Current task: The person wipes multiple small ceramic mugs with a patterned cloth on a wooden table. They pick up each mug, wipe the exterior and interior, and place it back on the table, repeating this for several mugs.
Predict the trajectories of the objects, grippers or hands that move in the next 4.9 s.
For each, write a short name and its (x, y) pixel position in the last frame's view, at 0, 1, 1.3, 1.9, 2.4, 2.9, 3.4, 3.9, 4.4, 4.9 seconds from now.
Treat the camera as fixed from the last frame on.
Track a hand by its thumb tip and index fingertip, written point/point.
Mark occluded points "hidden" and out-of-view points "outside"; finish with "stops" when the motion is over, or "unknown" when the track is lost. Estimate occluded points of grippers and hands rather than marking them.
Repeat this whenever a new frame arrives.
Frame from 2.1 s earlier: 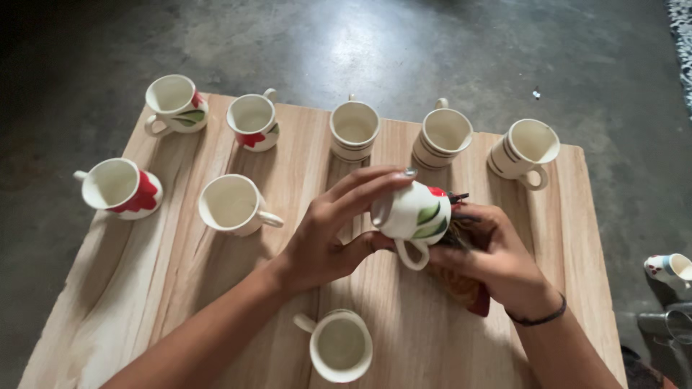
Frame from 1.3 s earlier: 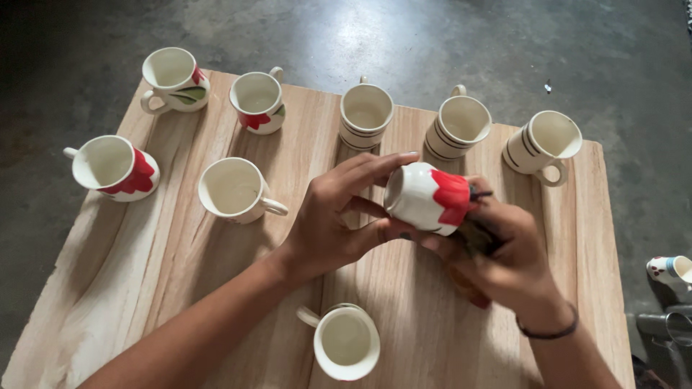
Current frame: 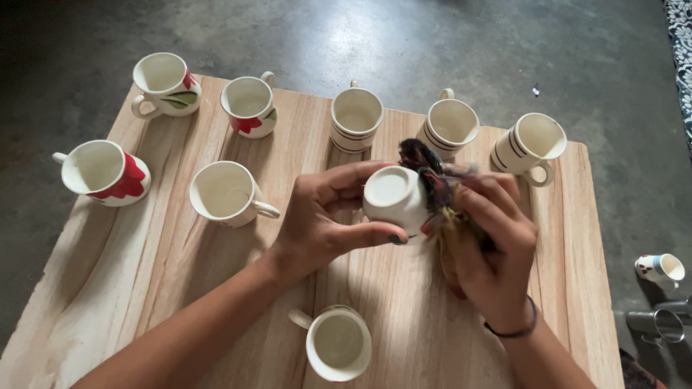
white mug with red flower and green leaves: (398, 201) hidden hidden (270, 147) (283, 139) (78, 102) stops
white mug with red flower and green leaves: (338, 343) (338, 343) (338, 343) (338, 343) (338, 343) (338, 343) (338, 343) (338, 343) (425, 153) (404, 145)
cream mug with pink circular pattern: (225, 194) (225, 194) (225, 194) (225, 194) (225, 194) (225, 194) (384, 67) (443, 74) (460, 73) (460, 73)
patterned fringed cloth: (449, 216) (421, 155) (482, 125) (507, 142) (513, 146) (560, 119) (562, 113) (547, 111) (541, 121) (439, 159)
left hand: (395, 239)/(394, 170) (423, 165)/(415, 102) (411, 126)/(398, 81) (305, 170)/(307, 122) (311, 159)/(314, 108) (336, 142)/(323, 80) (399, 89)/(377, 55) (444, 99)/(428, 54) (420, 169)/(404, 85) (417, 164)/(411, 105)
right hand: (451, 223)/(449, 198) (457, 170)/(428, 135) (506, 135)/(484, 102) (528, 140)/(503, 113) (530, 156)/(506, 126) (578, 125)/(561, 88) (573, 113)/(564, 76) (558, 110)/(540, 73) (547, 100)/(557, 63) (439, 173)/(430, 138)

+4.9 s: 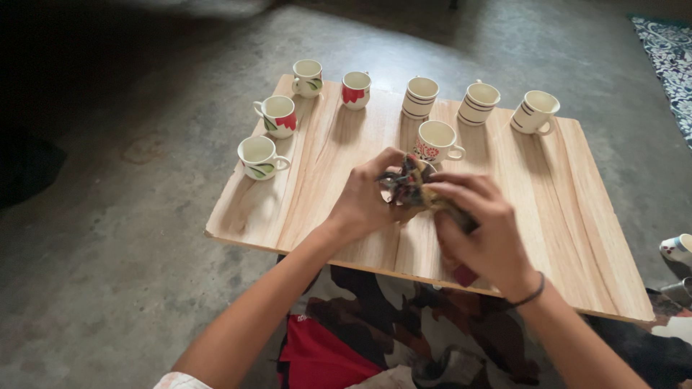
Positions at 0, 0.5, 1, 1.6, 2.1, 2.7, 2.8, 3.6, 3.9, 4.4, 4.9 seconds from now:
white mug with red flower and green leaves: (409, 189) (413, 196) (418, 178) (421, 195) (466, 200) (441, 213) (439, 217) (485, 200) (457, 192) (463, 204) (475, 206)
patterned fringed cloth: (438, 203) (446, 199) (456, 211) (454, 194) (464, 244) (463, 218) (495, 190) (470, 245) (474, 214) (495, 187) (474, 251)
left hand: (422, 208)/(414, 165) (420, 216)/(427, 167) (425, 197)/(431, 150) (425, 222)/(430, 172) (436, 195)/(460, 181) (419, 217)/(433, 199) (415, 207)/(437, 198) (455, 197)/(484, 184) (446, 212)/(457, 160) (458, 196)/(461, 191) (453, 216)/(484, 187)
right hand: (439, 214)/(430, 187) (441, 202)/(437, 186) (438, 210)/(444, 171) (454, 213)/(449, 194) (481, 189)/(466, 179) (456, 227)/(459, 219) (449, 238)/(457, 233) (486, 190)/(482, 181) (474, 195)/(490, 181) (477, 210)/(501, 216) (484, 201)/(483, 194)

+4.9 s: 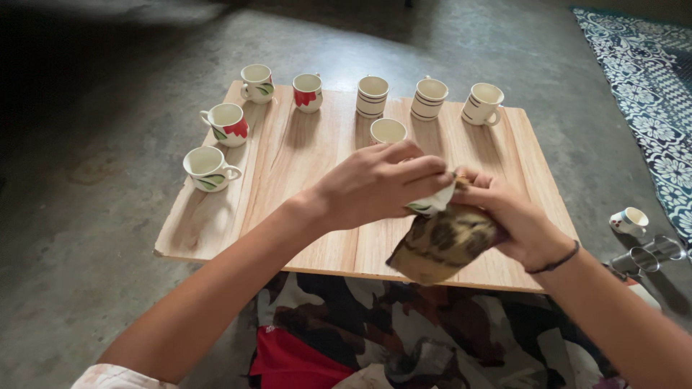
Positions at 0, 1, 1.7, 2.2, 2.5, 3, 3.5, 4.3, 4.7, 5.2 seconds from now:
white mug with red flower and green leaves: (435, 194) (422, 163) (416, 169) (415, 166) (439, 175) (437, 190) (434, 175) (431, 174) (425, 175) (416, 156)
patterned fringed cloth: (447, 240) (467, 193) (446, 169) (437, 168) (446, 229) (433, 258) (448, 208) (449, 215) (450, 213) (438, 175)
left hand: (424, 207)/(450, 177) (431, 186)/(412, 118) (426, 173)/(422, 144) (423, 174)/(415, 142) (437, 200)/(439, 136) (423, 209)/(448, 139) (443, 183)/(423, 153) (419, 190)/(440, 141) (415, 193)/(437, 135) (427, 161)/(422, 124)
right hand: (452, 190)/(452, 184) (456, 199)/(476, 174) (467, 202)/(452, 157) (446, 198)/(457, 146) (438, 210)/(449, 155) (447, 212)/(423, 185) (426, 201)/(457, 156) (441, 189)/(456, 162) (436, 196)/(445, 161) (435, 179)/(445, 150)

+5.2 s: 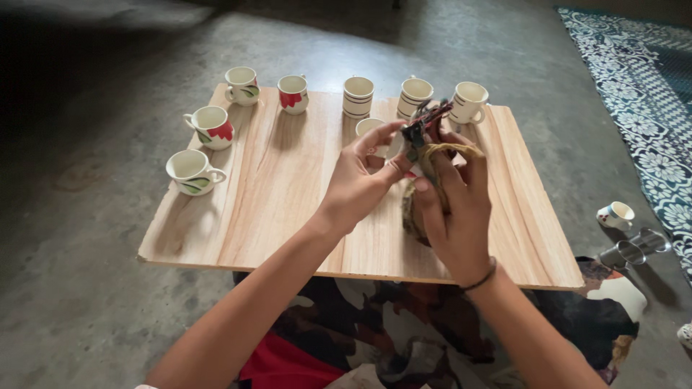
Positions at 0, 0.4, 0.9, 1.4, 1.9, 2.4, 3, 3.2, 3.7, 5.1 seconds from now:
white mug with red flower and green leaves: (403, 155) (400, 167) (399, 161) (416, 149) (388, 155) (388, 157) (288, 134) (291, 125) stops
patterned fringed cloth: (425, 173) (424, 156) (426, 162) (413, 231) (449, 185) (420, 193) (432, 203) (430, 201) (429, 199) (424, 200)
left hand: (414, 160)/(409, 123) (404, 160)/(400, 134) (396, 150)/(402, 136) (411, 171)/(426, 115) (403, 168)/(386, 111) (409, 173)/(391, 131) (314, 142)/(285, 111) (317, 129)/(286, 102) (314, 131)/(277, 92) (376, 138)/(325, 79)
right hand: (422, 177)/(432, 149) (421, 186)/(420, 149) (419, 175)/(439, 129) (444, 171)/(418, 158) (471, 147)/(446, 144) (425, 154)/(427, 151) (445, 169)/(449, 158) (439, 169)/(442, 160) stops

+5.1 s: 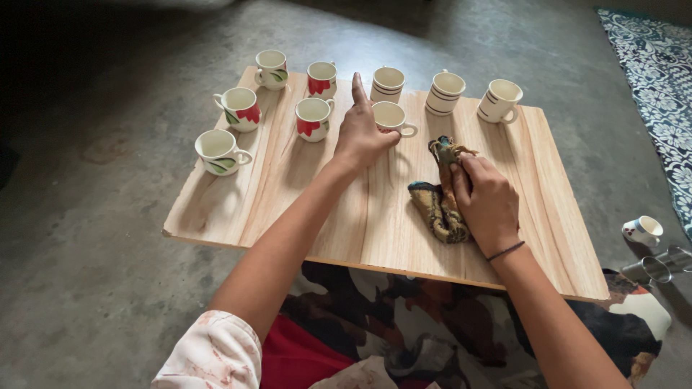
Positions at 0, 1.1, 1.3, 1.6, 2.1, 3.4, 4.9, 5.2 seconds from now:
cream mug with pink circular pattern: (387, 121) (379, 75) (383, 82) (382, 93) (386, 90) (394, 97) (380, 121) (381, 121)
patterned fringed cloth: (441, 200) (407, 155) (408, 142) (431, 124) (397, 142) (398, 164) (439, 184) (485, 146)
left hand: (396, 134)/(349, 71) (391, 89)/(330, 23) (399, 98)/(337, 39) (397, 108)/(341, 51) (402, 104)/(347, 44) (405, 110)/(356, 44) (391, 137)/(345, 73) (395, 137)/(344, 77)
right hand: (455, 167)/(461, 157) (400, 198)/(388, 168) (389, 175)/(377, 149) (419, 151)/(414, 130) (388, 176)/(375, 147) (378, 171)/(367, 157) (459, 208)/(440, 189) (476, 166)/(474, 147)

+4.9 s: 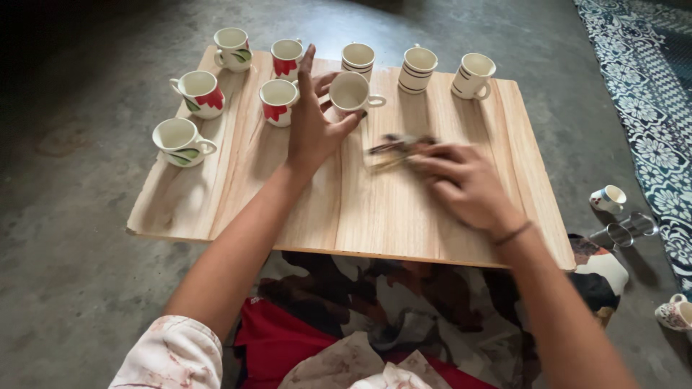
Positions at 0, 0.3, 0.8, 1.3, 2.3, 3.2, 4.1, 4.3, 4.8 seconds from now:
patterned fringed cloth: (405, 153) (453, 115) (375, 126) (409, 159) (413, 157) (358, 142) stops
white mug with red flower and green leaves: hidden hidden hidden hidden hidden outside (600, 269) (583, 267) (562, 277)
left hand: (364, 113)/(311, 47) (367, 113)/(310, 50) (366, 111)/(306, 52) (369, 117)/(312, 56) (368, 122)/(331, 61) (434, 167)/(452, 141) (469, 201)/(479, 172) (470, 203)/(481, 175) (492, 198)/(497, 178)
right hand: (433, 182)/(415, 164) (450, 140)/(448, 121) (372, 159)/(362, 136) (436, 194)/(423, 173) (431, 191)/(422, 167) (576, 183)/(570, 173) (608, 276)/(606, 259) (581, 271)/(593, 247) (561, 259)/(580, 247)

